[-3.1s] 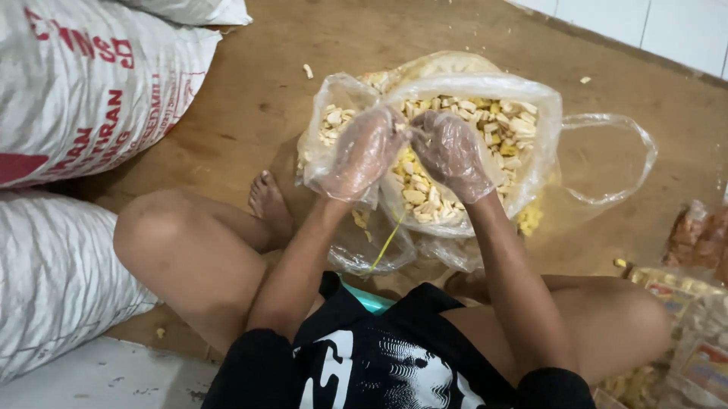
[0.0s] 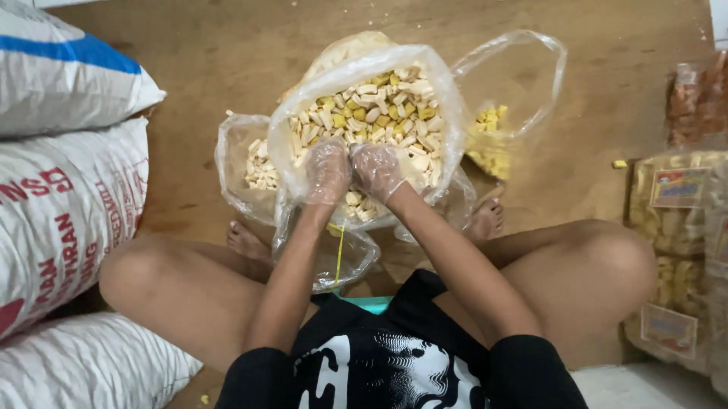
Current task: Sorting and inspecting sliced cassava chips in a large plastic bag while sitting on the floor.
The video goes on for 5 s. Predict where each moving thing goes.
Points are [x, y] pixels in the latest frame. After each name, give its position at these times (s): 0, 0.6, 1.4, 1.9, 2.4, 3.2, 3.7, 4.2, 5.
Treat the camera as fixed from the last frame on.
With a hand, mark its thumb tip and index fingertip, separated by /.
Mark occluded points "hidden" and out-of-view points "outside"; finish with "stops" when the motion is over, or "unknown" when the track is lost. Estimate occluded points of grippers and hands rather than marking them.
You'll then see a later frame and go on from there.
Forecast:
yellow cassava chip: hidden hidden hidden hidden hidden hidden hidden [352, 103] [524, 43]
left hand: [341, 156]/[340, 157] [446, 85]/[439, 82] [496, 74]/[505, 46] [420, 90]/[422, 76] [368, 118]/[370, 116] [375, 114]/[375, 114] [362, 116]/[360, 113] [351, 109]/[350, 96] [484, 70]/[485, 49]
right hand: [354, 163]/[359, 156] [451, 113]/[456, 115] [525, 112]/[528, 110] [487, 110]/[489, 103] [401, 109]/[403, 100] [388, 122]/[399, 118] [365, 127]/[374, 117] [356, 113]/[356, 91] [522, 93]/[513, 80]

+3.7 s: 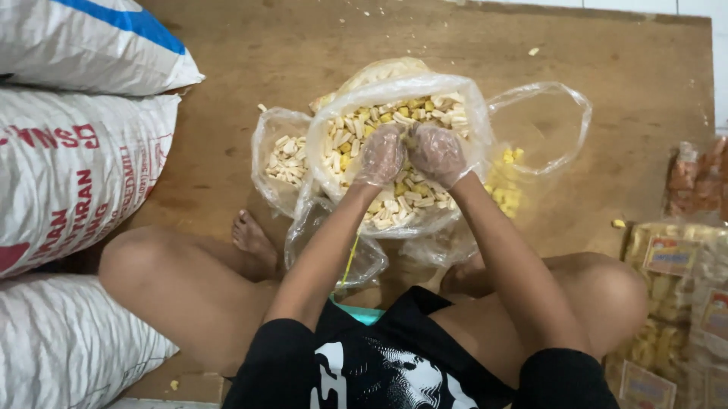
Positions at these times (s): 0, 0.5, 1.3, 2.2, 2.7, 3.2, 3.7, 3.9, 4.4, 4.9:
yellow cassava chip: hidden [404, 123] [571, 97] hidden hidden hidden hidden hidden hidden hidden
yellow cassava chip: hidden hidden hidden hidden hidden hidden hidden hidden [401, 127] [463, 97]
left hand: [404, 137]/[402, 135] [398, 129]/[399, 117] [534, 114]/[538, 96] [495, 128]/[496, 117] [428, 157]/[426, 157] [430, 148]/[428, 153] [421, 148]/[421, 151] [423, 155]/[422, 158] [413, 130]/[407, 121] [471, 105]/[466, 91]
right hand: [404, 148]/[413, 140] [407, 134]/[409, 114] [563, 140]/[555, 128] [543, 139]/[525, 138] [448, 150]/[446, 158] [430, 150]/[430, 156] [422, 148]/[422, 150] [418, 147]/[419, 148] [417, 130]/[414, 120] [510, 98]/[493, 91]

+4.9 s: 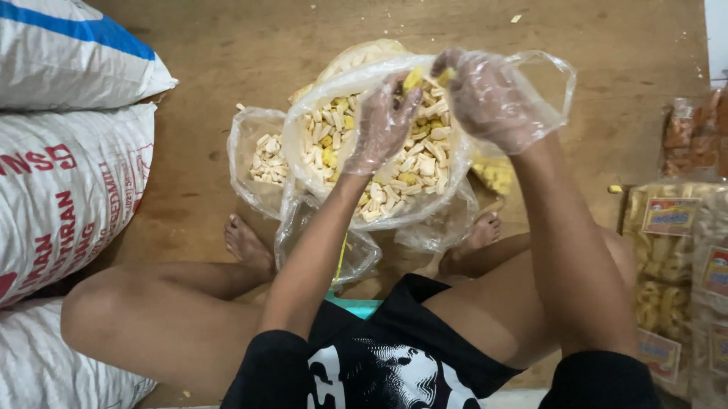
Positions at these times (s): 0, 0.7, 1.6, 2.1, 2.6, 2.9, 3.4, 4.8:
yellow cassava chip: [445, 77] [553, 103] hidden hidden hidden hidden hidden hidden
yellow cassava chip: hidden hidden hidden hidden hidden hidden [355, 113] [545, 91]
left hand: [420, 87]/[415, 72] [529, 107]/[526, 89] [362, 125]/[361, 125] [339, 130]/[336, 123] [352, 115]/[343, 122] [356, 109]/[343, 122] [357, 123]/[351, 112] [543, 105]/[543, 80]
right hand: [455, 76]/[437, 71] [578, 105]/[570, 99] [390, 117]/[398, 116] [363, 115]/[369, 110] [368, 105]/[376, 110] [365, 111]/[373, 107] [363, 127]/[370, 122] [616, 94]/[606, 62]

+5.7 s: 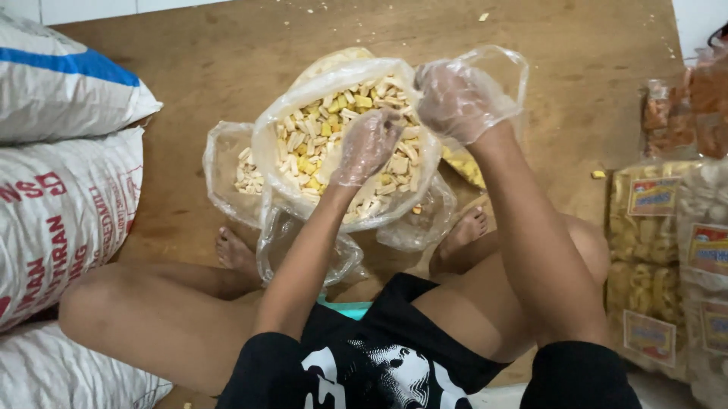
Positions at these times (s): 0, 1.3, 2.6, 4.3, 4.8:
left hand: [400, 130]/[398, 120] [325, 120]/[327, 116] [229, 161]/[248, 157] [300, 155]/[295, 155] [313, 162]/[313, 166]
right hand: [440, 105]/[434, 100] [343, 136]/[349, 140] [244, 142]/[241, 140] [339, 158]/[344, 140] [334, 159]/[347, 142]

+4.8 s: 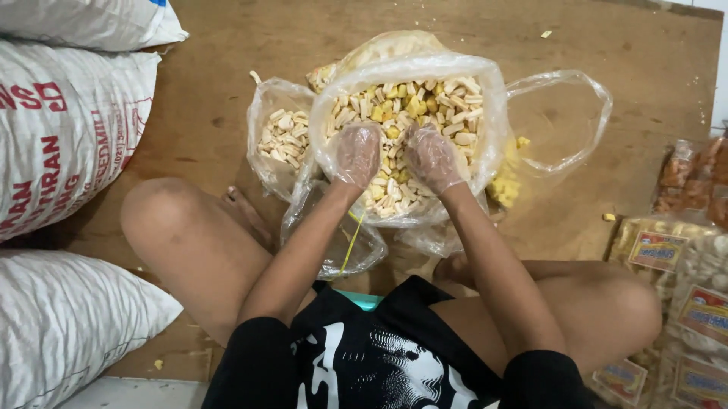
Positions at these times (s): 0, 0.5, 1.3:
left hand: [373, 144]/[371, 148] [380, 139]/[381, 121] [289, 113]/[283, 108]
right hand: [397, 146]/[412, 132] [408, 134]/[413, 121] [319, 103]/[317, 95]

